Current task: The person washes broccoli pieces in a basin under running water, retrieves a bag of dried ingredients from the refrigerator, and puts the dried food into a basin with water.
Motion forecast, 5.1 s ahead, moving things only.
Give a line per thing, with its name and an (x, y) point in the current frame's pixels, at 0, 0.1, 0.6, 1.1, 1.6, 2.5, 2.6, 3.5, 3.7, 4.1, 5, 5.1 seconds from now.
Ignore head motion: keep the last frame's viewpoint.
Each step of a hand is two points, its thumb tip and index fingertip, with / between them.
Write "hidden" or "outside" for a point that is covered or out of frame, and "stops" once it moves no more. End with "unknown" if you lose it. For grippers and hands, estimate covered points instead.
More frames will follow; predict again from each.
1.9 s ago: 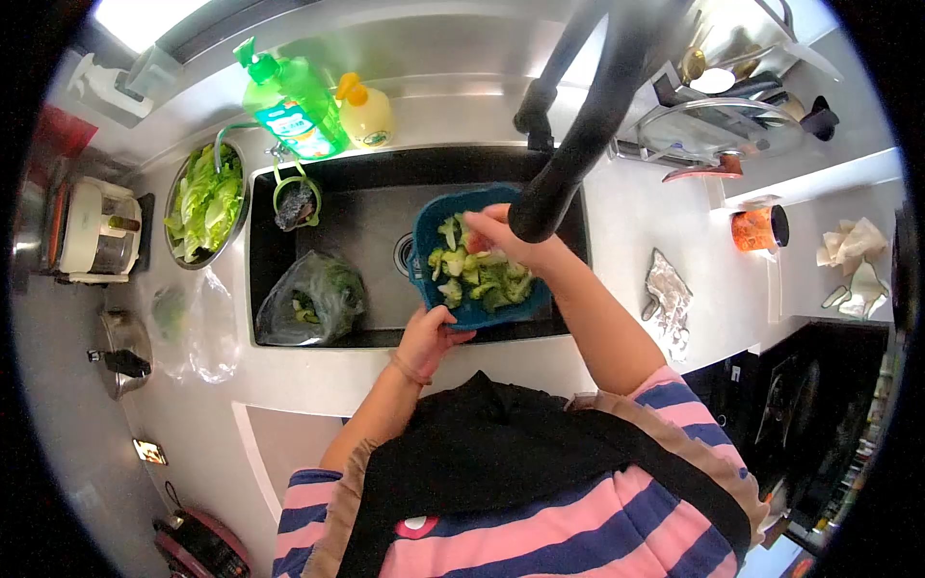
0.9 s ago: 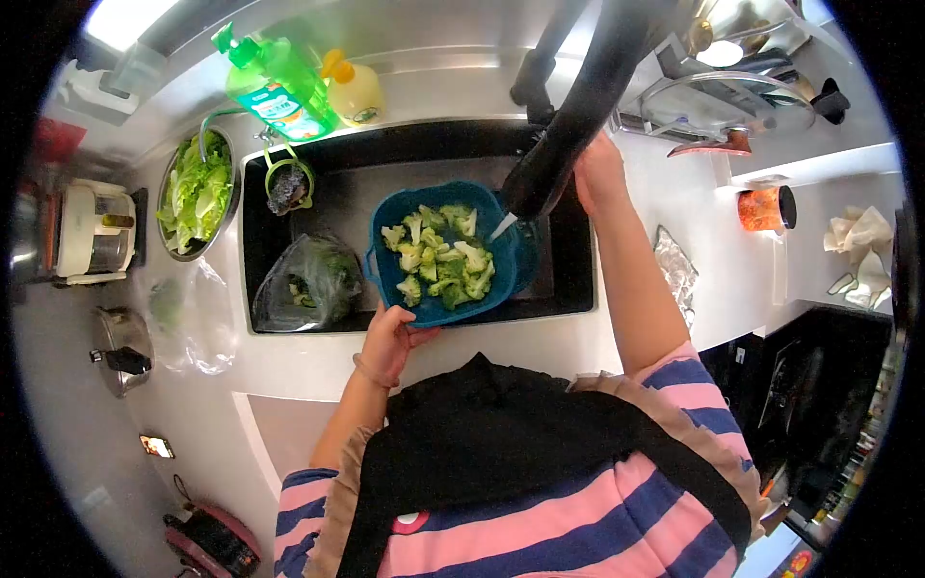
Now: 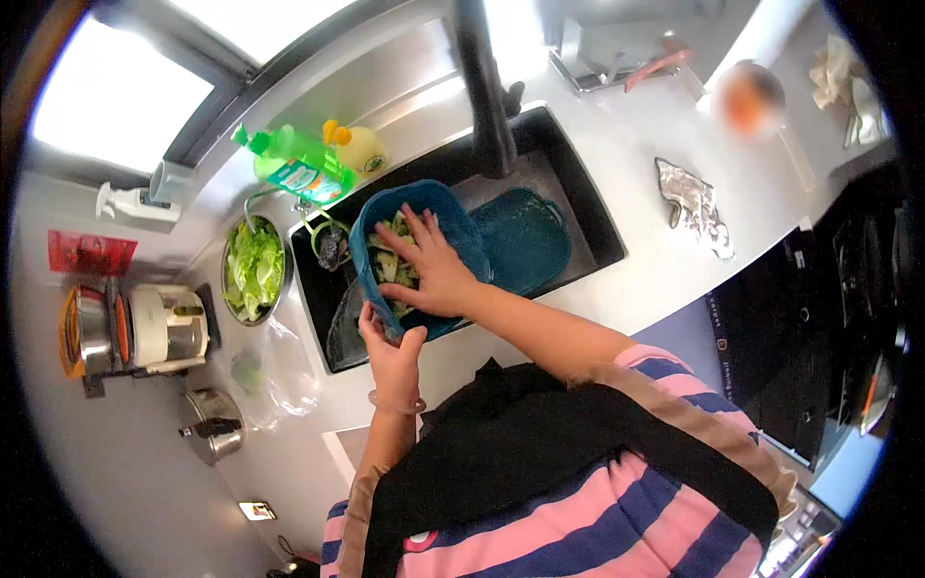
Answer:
blue basin of broccoli: (419, 260) (416, 256) (400, 252) (410, 250) (412, 247) (415, 279) (410, 293) (436, 267) (484, 251) (623, 174) (746, 162) (746, 162)
white dishcloth with dark trim: (694, 207) (694, 207) (694, 207) (694, 207) (694, 207) (694, 207) (694, 207) (656, 159) (609, 137) (678, 264) (705, 234) (692, 241)
left hand: (418, 329)/(377, 301) (414, 326)/(368, 295) (418, 324)/(358, 283) (433, 317)/(369, 275) (436, 313)/(372, 272) (393, 325)/(394, 312) (389, 338)/(394, 324) (392, 322)/(411, 305) (436, 303)/(450, 292) (596, 212)/(595, 210) (490, 228)/(493, 232) (455, 254)/(456, 257)
right hand: (385, 291)/(380, 227) (381, 291)/(377, 227) (372, 279)/(378, 221) (374, 280)/(389, 224) (380, 275)/(391, 221) (395, 289)/(388, 254) (407, 266)/(401, 244) (646, 161)/(646, 143) (575, 137)/(577, 117) (651, 272)/(650, 241) (685, 249)/(697, 219) (667, 256)/(680, 221)

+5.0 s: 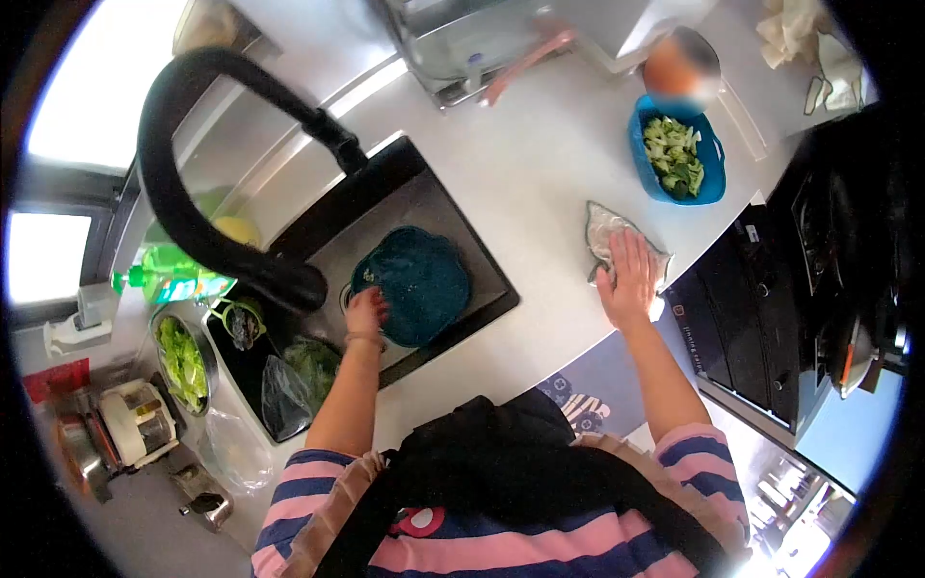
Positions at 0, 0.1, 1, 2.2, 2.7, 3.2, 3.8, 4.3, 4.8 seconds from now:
dark teal basin: (412, 285) (412, 285) (372, 306) (314, 320) (362, 305) (368, 294) (376, 293) (333, 272) (334, 282)
white dishcloth with dark trim: (623, 253) (603, 266) hidden (524, 257) stops
left hand: (375, 286)/(381, 286) (354, 309)/(358, 310) (361, 325)/(360, 313) (329, 356)/(324, 344) (361, 335)/(372, 336) (366, 333)/(376, 329) (372, 331)/(384, 329) (350, 319)/(343, 307) (346, 320)/(338, 308)
right hand: (598, 275)/(610, 238) (576, 288)/(587, 246) unknown

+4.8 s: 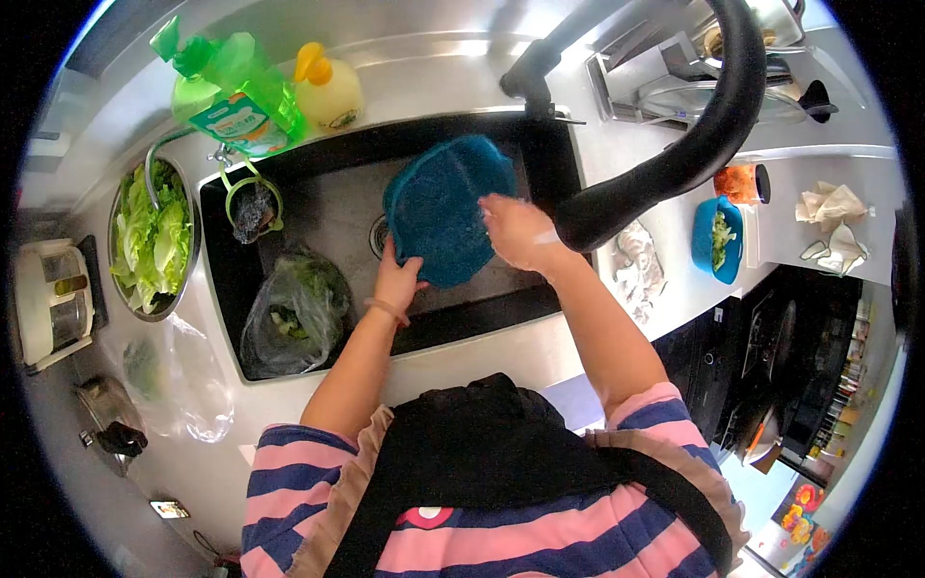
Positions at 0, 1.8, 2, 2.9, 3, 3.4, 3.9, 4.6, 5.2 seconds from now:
dark teal basin: (448, 211) (385, 189) (439, 205) (508, 256) (508, 256) (508, 256) hidden hidden hidden
white dishcloth with dark trim: (634, 272) (634, 272) (634, 272) (631, 315) (633, 318) (644, 339) hidden hidden hidden
left hand: (419, 255)/(398, 237) (337, 240)/(314, 223) (362, 242)/(348, 220) (425, 261)/(411, 240) (435, 268)/(429, 239) (539, 443)/(548, 434) (561, 447)/(567, 445) (629, 491)/(625, 484) (670, 497)/(672, 485)
right hand: (491, 221)/(481, 206) (505, 279)/(499, 257) (572, 254)/(568, 238) (631, 307)/(629, 303) (606, 316)/(623, 299) (555, 472)/(569, 454) (522, 512)/(525, 503) (578, 547)/(576, 542) (625, 552)/(625, 551)

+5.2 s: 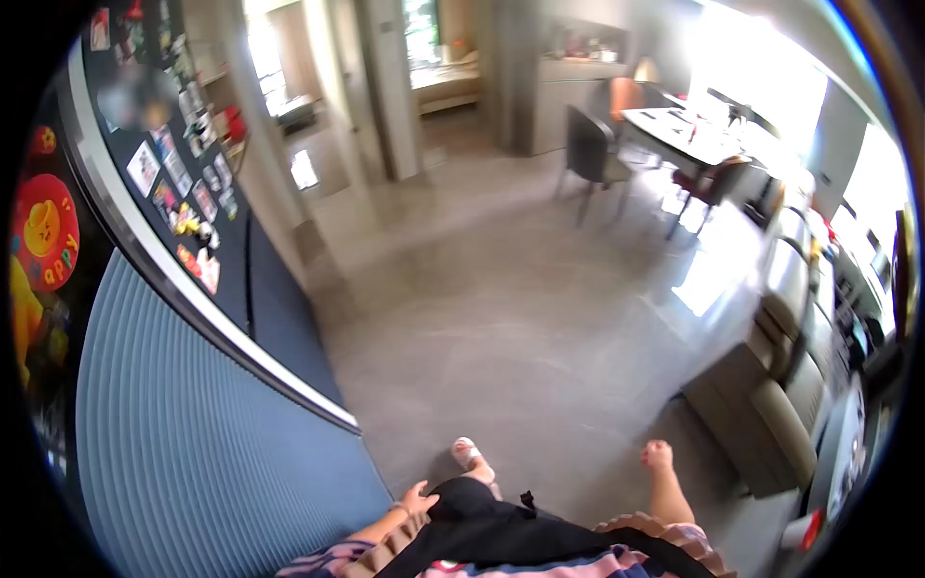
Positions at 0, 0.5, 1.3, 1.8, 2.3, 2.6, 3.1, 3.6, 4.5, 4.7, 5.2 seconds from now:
dark refrigerator door with white lining: (282, 296) (282, 296) (266, 255) (274, 238) (294, 224) (285, 218) stops
translucent refrigerator drawer: hidden hidden hidden hidden (270, 267) (270, 267) (270, 267) (278, 283) (297, 301) stops
left hand: (441, 494)/(426, 480) (354, 319)/(344, 318) (268, 247)/(261, 251) (309, 215)/(300, 214) (365, 255)/(368, 274) (364, 257)/(368, 284) (354, 300)/(350, 313) (351, 305)/(345, 313) stops
right hand: (649, 443)/(645, 443) (574, 366)/(576, 373) (379, 204)/(382, 209) (300, 205)/(301, 210) (293, 177)/(295, 179) (288, 209)/(282, 211) (290, 298)/(292, 301) (285, 304)/(283, 304) (308, 282)/(308, 286) (291, 285)/(293, 291) (285, 302)/(283, 305)

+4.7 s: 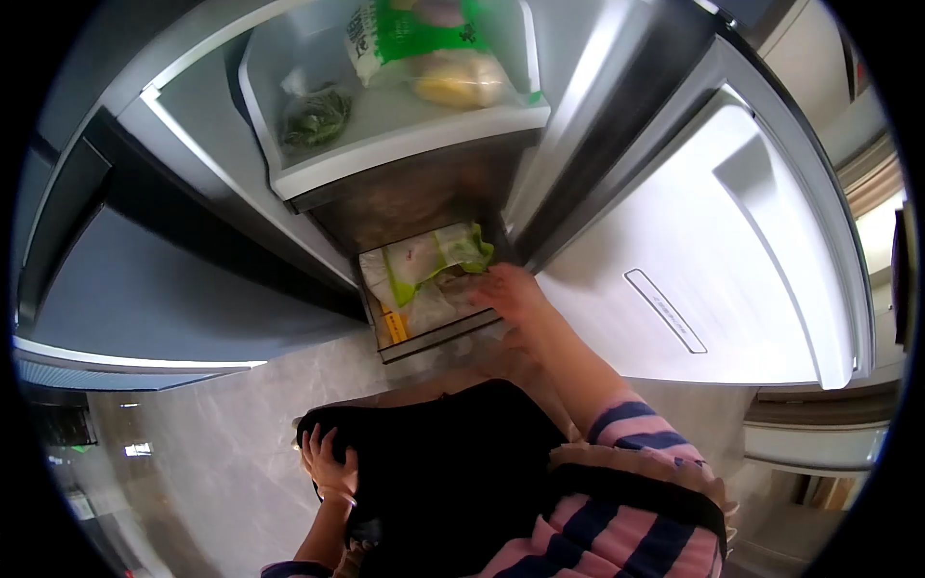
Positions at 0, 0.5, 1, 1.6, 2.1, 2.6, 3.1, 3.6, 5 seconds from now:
translucent refrigerator drawer: (438, 289) (438, 289) (438, 289) (438, 289) (438, 289) (442, 286) (429, 263) (410, 247) hidden
knotted clear bag of dried food: hidden hidden hidden (470, 262) (473, 288) (346, 435) (341, 443) (338, 465) hidden
left hand: (349, 451)/(334, 431) (355, 454)/(339, 435) (357, 452)/(343, 433) (354, 458)/(338, 440) (380, 434)/(372, 414) (331, 462)/(342, 438) (330, 467)/(344, 442) (323, 490)/(338, 461) unknown
right hand: (494, 266)/(484, 268) (446, 249)/(446, 239) (454, 248)/(461, 240) (464, 259)/(470, 248) (488, 309)/(496, 300) (459, 320)/(446, 325) (426, 263)/(427, 268) (425, 275)/(421, 269) unknown

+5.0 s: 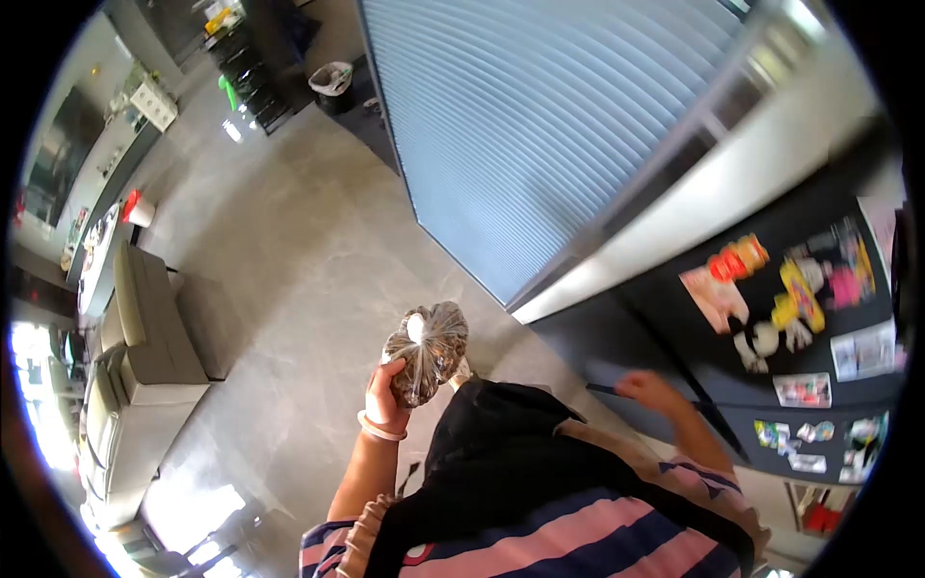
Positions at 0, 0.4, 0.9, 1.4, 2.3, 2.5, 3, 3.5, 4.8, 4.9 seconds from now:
knotted clear bag of dried food: (425, 351) (302, 251) (260, 138) (293, 64) outside outside outside outside outside outside
left hand: (397, 361)/(411, 342) (311, 273)/(304, 261) (252, 143)/(256, 143) (280, 57)/(282, 59) outside outside outside outside outside outside
right hand: (618, 388)/(619, 394) (317, 234)/(317, 219) (262, 118)/(260, 120) (282, 51)/(284, 53) outside outside outside outside outside outside

